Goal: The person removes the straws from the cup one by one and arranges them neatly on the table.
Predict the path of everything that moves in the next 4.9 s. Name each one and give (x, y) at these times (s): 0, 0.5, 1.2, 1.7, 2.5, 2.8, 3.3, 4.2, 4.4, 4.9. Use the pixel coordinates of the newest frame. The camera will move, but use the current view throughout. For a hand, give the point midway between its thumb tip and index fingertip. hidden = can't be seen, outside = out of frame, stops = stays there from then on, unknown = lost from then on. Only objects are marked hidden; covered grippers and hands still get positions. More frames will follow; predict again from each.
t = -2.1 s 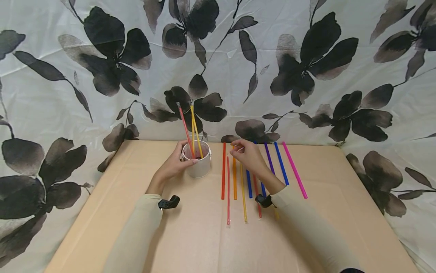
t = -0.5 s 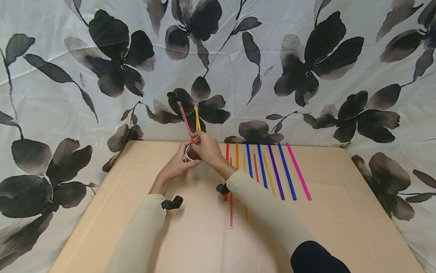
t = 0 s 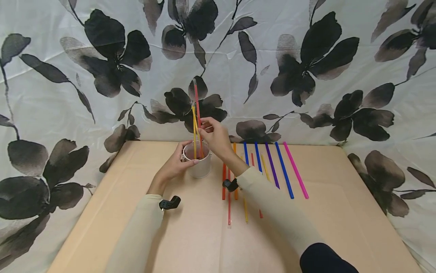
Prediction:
thin red straw: (199, 118) (214, 112) (248, 136) (270, 155) (283, 182) (284, 186) (282, 193) stops
thick blue straw: (284, 171) (284, 171) (284, 171) (284, 171) (284, 171) (284, 171) (272, 177) (276, 180) (278, 179) (280, 178)
right hand: (197, 126) (211, 116) (246, 136) (269, 152) (282, 176) (283, 178) (282, 184) stops

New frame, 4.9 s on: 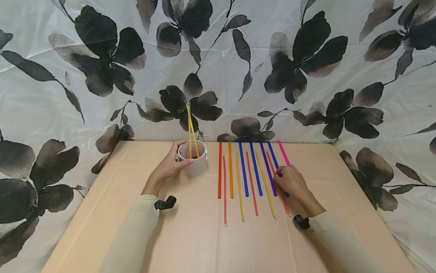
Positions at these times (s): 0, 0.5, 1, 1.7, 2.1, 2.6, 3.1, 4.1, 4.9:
thin yellow straw: (193, 131) (193, 131) (193, 131) (193, 131) (193, 131) (193, 131) (196, 129) (225, 111) (254, 126)
right hand: (276, 176) (275, 173) (262, 157) (229, 139) (212, 136) (195, 139) (194, 140) (221, 116) (253, 128)

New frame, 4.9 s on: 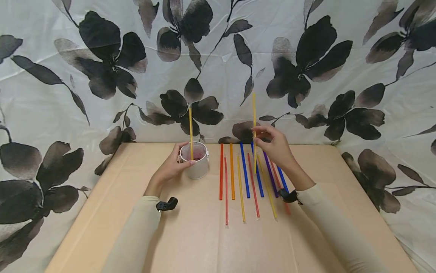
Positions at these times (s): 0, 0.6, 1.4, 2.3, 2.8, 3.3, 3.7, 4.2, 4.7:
thin yellow straw: (255, 133) (272, 153) (287, 186) (287, 199) (286, 199) (284, 199) (284, 201) (284, 196) (284, 196)
right hand: (253, 135) (272, 152) (289, 180) (287, 191) (286, 193) (286, 194) (287, 190) (270, 169) (241, 154)

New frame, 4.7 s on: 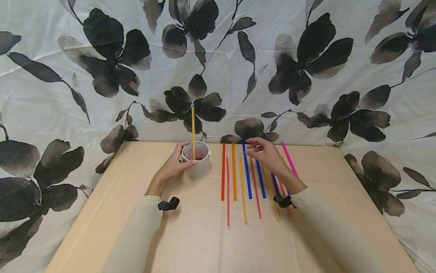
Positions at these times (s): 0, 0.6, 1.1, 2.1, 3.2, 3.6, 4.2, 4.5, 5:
thin yellow straw: (193, 133) (193, 133) (193, 133) (209, 121) (256, 132) (274, 137) (296, 156) (303, 168) (310, 187)
right hand: (246, 147) (218, 139) (196, 140) (208, 123) (255, 125) (272, 129) (293, 147) (299, 157) (305, 176)

